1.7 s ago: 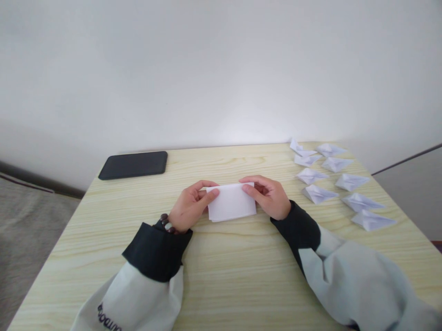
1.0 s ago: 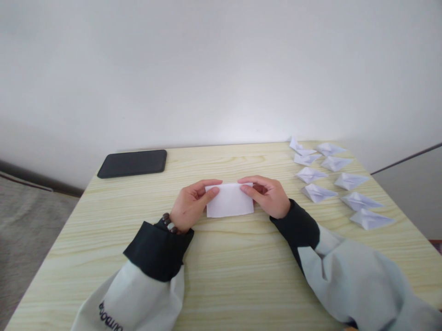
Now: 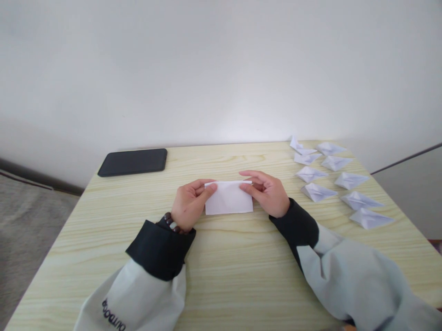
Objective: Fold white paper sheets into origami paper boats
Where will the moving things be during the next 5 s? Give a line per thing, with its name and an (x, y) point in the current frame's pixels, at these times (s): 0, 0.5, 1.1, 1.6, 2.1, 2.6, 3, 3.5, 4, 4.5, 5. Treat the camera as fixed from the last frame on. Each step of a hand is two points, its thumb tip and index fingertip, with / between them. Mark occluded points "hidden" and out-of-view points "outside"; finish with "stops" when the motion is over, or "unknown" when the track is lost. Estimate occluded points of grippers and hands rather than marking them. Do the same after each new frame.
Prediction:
white folded paper sheet: (229, 198) (228, 197) (229, 201) (228, 200) (229, 203) (227, 206) (228, 211) (226, 209) (222, 205) (223, 213) (234, 210)
left hand: (219, 186)/(218, 184) (217, 184)/(219, 185) (224, 187)/(220, 186) (223, 189)/(219, 187) (225, 191)/(222, 187) (227, 192)/(223, 193) (229, 194)/(226, 194) (227, 193)/(223, 192) (221, 190)/(217, 190) (226, 195)/(225, 196) (219, 195)/(220, 197)
right hand: (242, 187)/(239, 175) (241, 188)/(237, 183) (240, 190)/(236, 184) (240, 191)/(236, 185) (240, 191)/(236, 185) (237, 194)/(233, 188) (232, 194)/(230, 195) (240, 194)/(246, 195) (244, 190)/(249, 191) (233, 200)/(233, 202) (240, 195)/(240, 199)

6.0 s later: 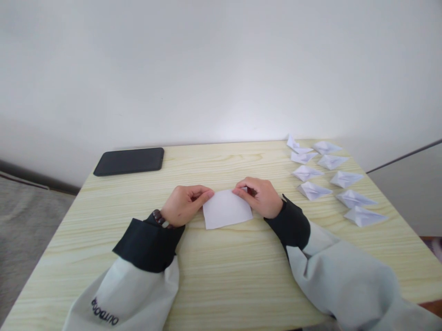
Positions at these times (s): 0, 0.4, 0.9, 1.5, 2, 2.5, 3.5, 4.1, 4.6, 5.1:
white folded paper sheet: (227, 209) (225, 196) (224, 202) (225, 203) (225, 205) (224, 205) (224, 205) (224, 205) (228, 205) (228, 205)
left hand: (215, 194)/(215, 199) (210, 188)/(210, 182) (213, 198)/(221, 187) (218, 200)/(222, 189) (218, 198)/(222, 189) (218, 199)/(224, 189) (217, 199)/(225, 190) (217, 199)/(225, 189) (221, 200)/(222, 190) (219, 195)/(222, 192)
right hand: (234, 191)/(236, 194) (239, 186)/(239, 183) (239, 198)/(227, 192) (239, 195)/(229, 187) (240, 194)/(229, 196) (242, 199)/(230, 198) (240, 203)/(229, 197) (240, 199)/(233, 195) (246, 200)/(240, 193) (239, 195)/(233, 187)

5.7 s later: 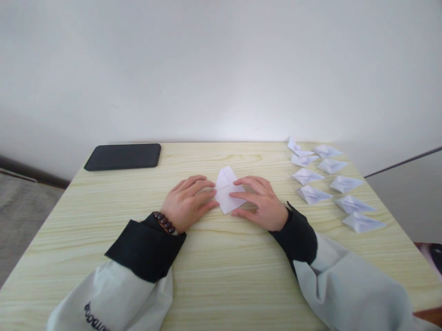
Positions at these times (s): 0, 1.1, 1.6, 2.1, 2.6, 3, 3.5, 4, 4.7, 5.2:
white folded paper sheet: (227, 191) (228, 184) (229, 186) (228, 186) (228, 187) (229, 186) (230, 187) (231, 187) (234, 198) (229, 200)
left hand: (217, 202)/(217, 195) (222, 205)/(226, 201) (224, 210)/(229, 203) (224, 210)/(230, 201) (223, 211)/(232, 203) (224, 211)/(232, 202) (225, 210)/(230, 203) (226, 211)/(231, 203) (227, 206)/(222, 206) (222, 202)/(224, 192)
right hand: (232, 212)/(230, 196) (237, 189)/(240, 192) (238, 187)/(242, 190) (238, 188)/(243, 190) (237, 188)/(243, 190) (238, 188)/(243, 190) (236, 198)/(240, 184) (250, 189)/(247, 178) (245, 190)/(242, 180) (236, 197)/(231, 182)

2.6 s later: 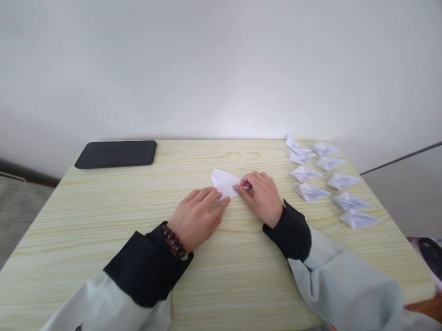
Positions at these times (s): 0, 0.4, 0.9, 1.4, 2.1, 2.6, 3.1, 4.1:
white folded paper sheet: (227, 185) (227, 184) (228, 185) (229, 185) (232, 197) (227, 199) (226, 202) (225, 203)
left hand: (221, 209)/(230, 201) (223, 210)/(231, 200) (224, 209)/(229, 201) (224, 209)/(230, 202) (226, 205)/(220, 205) (221, 200)/(222, 190) (218, 200)/(220, 188) (219, 200)/(223, 186)
right hand: (235, 187)/(241, 188) (236, 186)/(242, 188) (234, 196)/(239, 182) (249, 187)/(246, 176) (244, 189)/(241, 178) (234, 195)/(230, 180) (237, 191)/(229, 191) (240, 194)/(229, 194)

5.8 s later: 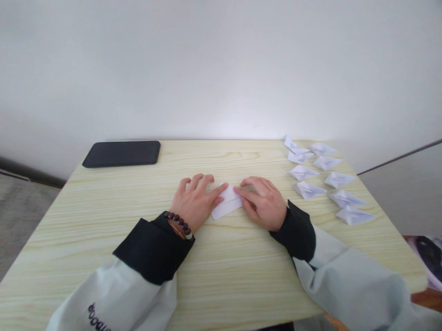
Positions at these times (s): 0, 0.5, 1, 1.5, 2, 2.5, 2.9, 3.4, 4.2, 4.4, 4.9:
white folded paper sheet: (227, 201) (229, 199) (227, 198) (227, 197) (226, 197) (226, 195) (228, 190) (229, 185) (229, 184) (229, 186) (227, 191)
left hand: (221, 197)/(228, 186) (221, 198)/(227, 184) (221, 199)/(222, 181) (221, 199)/(220, 181) (221, 201)/(220, 181) (222, 200)/(220, 180) (217, 195)/(219, 190) (220, 197)/(221, 197) (223, 202)/(226, 202) (225, 200)/(227, 199) (222, 196)/(221, 180)
right hand: (245, 199)/(235, 192) (248, 196)/(242, 190) (245, 192)/(240, 188) (238, 199)/(233, 197) (239, 191)/(235, 187) (236, 195)/(232, 184) (234, 197)/(232, 187) (231, 197)/(235, 182) (244, 186)/(238, 175) (236, 192)/(236, 177) (232, 196)/(233, 180)

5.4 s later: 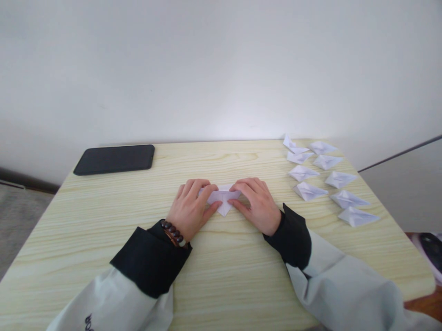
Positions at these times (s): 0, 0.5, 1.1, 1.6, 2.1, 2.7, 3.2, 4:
left hand: (219, 201)/(217, 190) (220, 203)/(221, 195) (218, 207)/(218, 198) (218, 205)/(220, 196) (215, 204)/(211, 194) (216, 198)/(215, 185) (221, 203)/(219, 188) (221, 200)/(219, 200)
right hand: (229, 200)/(229, 192) (233, 201)/(225, 195) (243, 205)/(235, 195) (231, 203)/(225, 196) (243, 199)/(241, 197) (231, 198)/(230, 187) (231, 203)/(232, 196) (232, 200)/(235, 200)

